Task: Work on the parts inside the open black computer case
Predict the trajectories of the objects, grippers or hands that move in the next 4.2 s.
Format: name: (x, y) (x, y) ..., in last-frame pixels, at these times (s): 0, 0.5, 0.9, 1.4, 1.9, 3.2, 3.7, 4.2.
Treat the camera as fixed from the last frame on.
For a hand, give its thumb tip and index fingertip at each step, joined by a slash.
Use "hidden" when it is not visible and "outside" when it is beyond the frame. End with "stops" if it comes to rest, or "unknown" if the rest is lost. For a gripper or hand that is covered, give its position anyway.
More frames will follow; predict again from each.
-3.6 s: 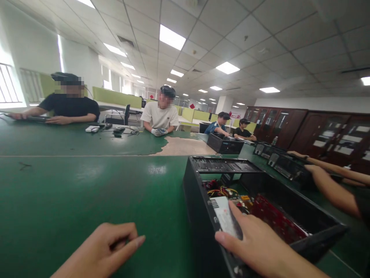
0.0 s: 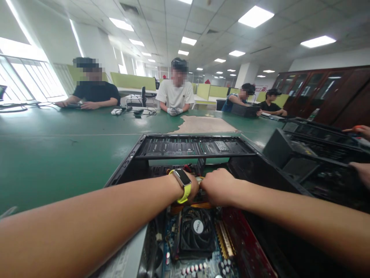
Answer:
black computer case with silver power supply: (199, 212) (189, 167) (181, 137) (175, 108) stops
black computer case with yellow-labelled power supply: (315, 170) (315, 170) (315, 170) (280, 170) (261, 194) (177, 211) (178, 151) (178, 118)
round black CPU cooler fan: hidden hidden hidden hidden hidden (203, 207) (171, 231) hidden
bundle of coloured power cables: (199, 181) (200, 179) (178, 166) hidden hidden hidden hidden hidden
left hand: (187, 205)/(191, 199) (197, 204)/(190, 193) unknown

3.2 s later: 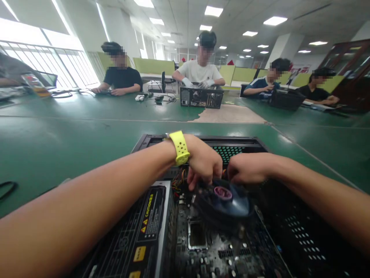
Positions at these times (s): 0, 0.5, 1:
black computer case with yellow-labelled power supply: (208, 216) (207, 144) (206, 104)
round black CPU cooler fan: (223, 201) (189, 217) hidden

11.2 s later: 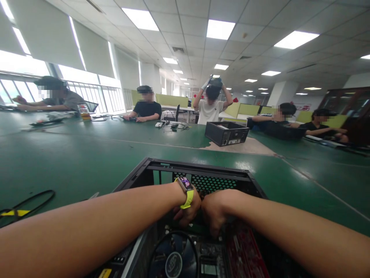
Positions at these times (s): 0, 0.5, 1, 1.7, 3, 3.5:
right hand: (219, 240)/(220, 231) (220, 239)/(217, 228) (222, 237)/(218, 228) (221, 241)/(216, 233) (211, 237)/(209, 229) (218, 239)/(215, 231)

